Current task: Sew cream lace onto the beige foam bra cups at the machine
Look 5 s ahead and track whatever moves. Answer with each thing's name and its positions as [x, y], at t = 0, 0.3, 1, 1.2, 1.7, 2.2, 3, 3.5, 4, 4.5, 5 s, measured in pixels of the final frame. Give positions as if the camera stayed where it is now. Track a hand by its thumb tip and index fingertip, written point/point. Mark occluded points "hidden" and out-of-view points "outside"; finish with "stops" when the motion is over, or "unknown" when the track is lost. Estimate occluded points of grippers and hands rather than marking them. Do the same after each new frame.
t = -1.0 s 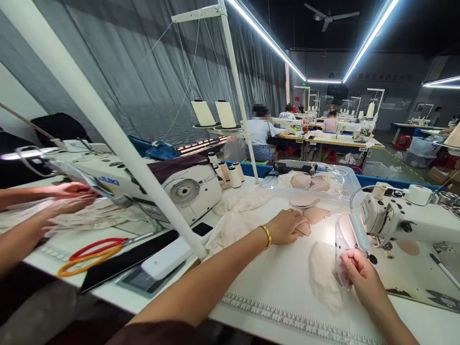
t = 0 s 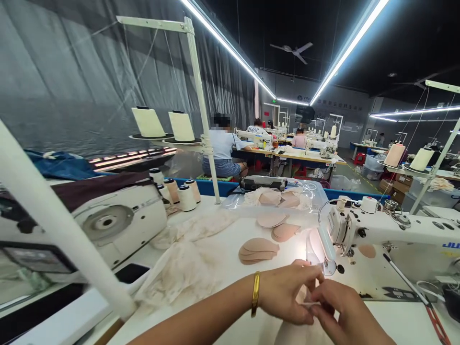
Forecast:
cream lace piece: [300, 328] [308, 269] [319, 283] [321, 283] [322, 282] [322, 284] [317, 274] [314, 241] [295, 276] [299, 289] [300, 286]
beige foam bra cup: [305, 295] [308, 264] [317, 273] [321, 273] [321, 273] [321, 273] [319, 259] [314, 245] [309, 286] [307, 311] [316, 301]
left hand: [306, 328]/[320, 296] [293, 273]/[293, 276] [315, 286]/[310, 289] [317, 285]/[312, 288] [317, 284]/[313, 286] [320, 281]/[313, 283] [323, 271]/[320, 272] [313, 258]/[315, 261] [274, 279]/[279, 267] [302, 280]/[305, 282] [305, 269]/[308, 281]
right hand: [317, 307]/[314, 312] [323, 277]/[312, 282] [335, 284]/[324, 289] [337, 284]/[326, 291] [338, 284]/[327, 289] [335, 282]/[326, 281] [338, 278]/[328, 279] [336, 274]/[330, 277] [322, 281]/[326, 268] [320, 317]/[318, 295] [323, 306]/[329, 282]

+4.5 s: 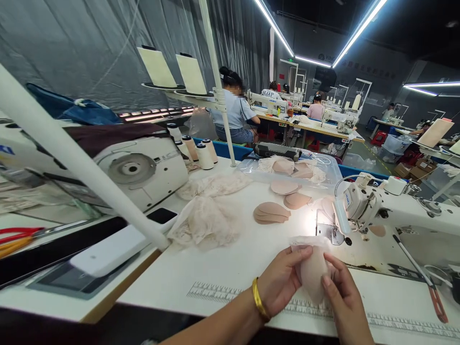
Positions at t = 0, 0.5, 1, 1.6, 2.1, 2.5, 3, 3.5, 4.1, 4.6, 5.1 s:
cream lace piece: [308, 253] [309, 251] [311, 252] [325, 302] [330, 284] [331, 281] [331, 265] [329, 260] [329, 251] [328, 248] [335, 250]
beige foam bra cup: [314, 272] [323, 266] [330, 266] [338, 281] [333, 260] [335, 257] [333, 249] [333, 241] [329, 232] [326, 234] [332, 238]
left hand: [313, 247]/[314, 248] [316, 238]/[317, 248] [326, 243]/[329, 246] [321, 293]/[325, 303] [314, 263]/[321, 273] [316, 261]/[324, 269] [322, 254]/[319, 257] [310, 247]/[317, 251] [310, 241]/[323, 245] [319, 259]/[318, 247] [314, 246]/[324, 251]
right hand: [326, 280]/[324, 260] [329, 271]/[335, 251] [334, 267]/[345, 247] [339, 264]/[333, 261] [347, 249]/[334, 251] [348, 249]/[336, 249] [350, 248]/[338, 250] [352, 249]/[344, 255] [354, 241]/[344, 236] [340, 250]/[335, 249] [352, 245]/[342, 248]

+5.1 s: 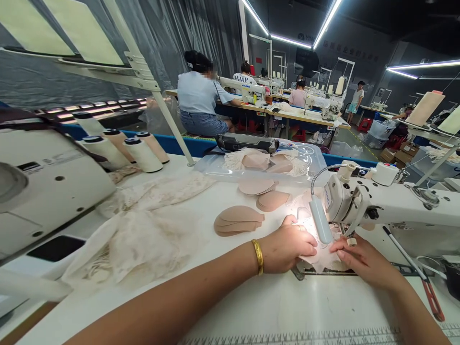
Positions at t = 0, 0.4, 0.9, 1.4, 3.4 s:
cream lace piece: [320, 257] [314, 252] [313, 250] [314, 250] [307, 216]
beige foam bra cup: [316, 241] [313, 235] [312, 233] [312, 233] [308, 210]
left hand: [295, 254]/[307, 260] [296, 241]/[309, 249] [296, 241]/[312, 247] [295, 244]/[310, 247] [316, 187]/[315, 178]
right hand: [339, 250]/[328, 253] [329, 247]/[320, 243] [336, 244]/[329, 242] [337, 242]/[338, 254] [331, 245]/[324, 243]

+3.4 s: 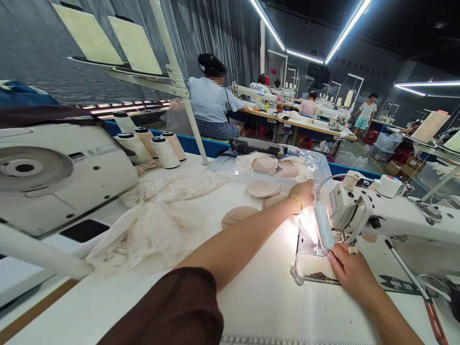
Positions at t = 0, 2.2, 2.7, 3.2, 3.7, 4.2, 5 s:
cream lace piece: [309, 222] [247, 162] stops
beige foam bra cup: [310, 217] [263, 158] stops
cream lace piece: hidden [169, 217] [198, 235] [236, 259] [286, 301] [285, 279] [287, 313]
black thread snips: [399, 286] [399, 286] [399, 286] [392, 280] [306, 288] [354, 278] [364, 257]
left hand: [320, 194]/[320, 185] [194, 177]/[184, 168] unknown

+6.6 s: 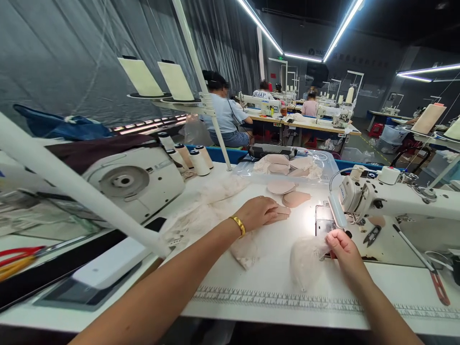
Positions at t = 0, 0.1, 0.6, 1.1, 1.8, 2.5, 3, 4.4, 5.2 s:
cream lace piece: [308, 262] [309, 262] [307, 260] [307, 260] [306, 268] [321, 243] [320, 240] [307, 220] [308, 218]
beige foam bra cup: [280, 187] [280, 187] [284, 185] [279, 187] [310, 242] [322, 231] [324, 232] [329, 231] [327, 229]
left hand: [276, 212]/[278, 211] [277, 212]/[279, 211] [280, 192]/[287, 187] [275, 186]/[270, 182] [302, 233]/[297, 233] [310, 232]/[303, 239] [315, 245]/[309, 244] [327, 238]/[323, 240] [325, 229]/[327, 228]
right hand: [329, 234]/[329, 246] [328, 234]/[329, 246] [326, 234]/[325, 247] [325, 234]/[325, 246] [326, 238]/[325, 245] [340, 244]/[328, 243] [338, 241]/[326, 241] [341, 242]/[332, 242] [343, 238]/[335, 238]

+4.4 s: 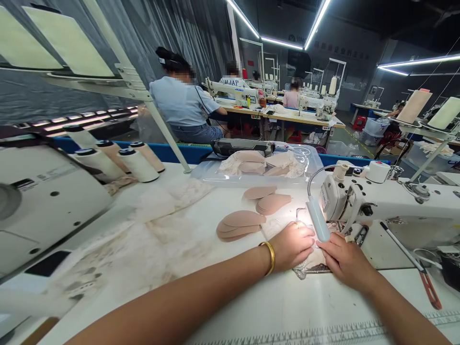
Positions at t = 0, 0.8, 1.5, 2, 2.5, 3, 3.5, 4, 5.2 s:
cream lace piece: [287, 230] [289, 227] [278, 291] [285, 284] [285, 282] outside [314, 309] [316, 298] [315, 274]
beige foam bra cup: [313, 243] [311, 239] [298, 293] [309, 289] [307, 294] [322, 315] [315, 266] [317, 258] [315, 242]
left hand: [312, 249]/[307, 251] [309, 237]/[312, 236] [279, 267]/[282, 268] [289, 274]/[294, 267] [290, 275]/[302, 272] outside [300, 284]/[305, 292] [302, 274]/[308, 282] [297, 252]/[298, 261]
right hand: [327, 252]/[318, 252] [330, 247]/[320, 248] [313, 309]/[311, 283] [326, 304]/[326, 280] [322, 309]/[326, 279] [326, 294]/[313, 282] [333, 254]/[319, 261] [333, 249]/[318, 248] [332, 262]/[319, 270]

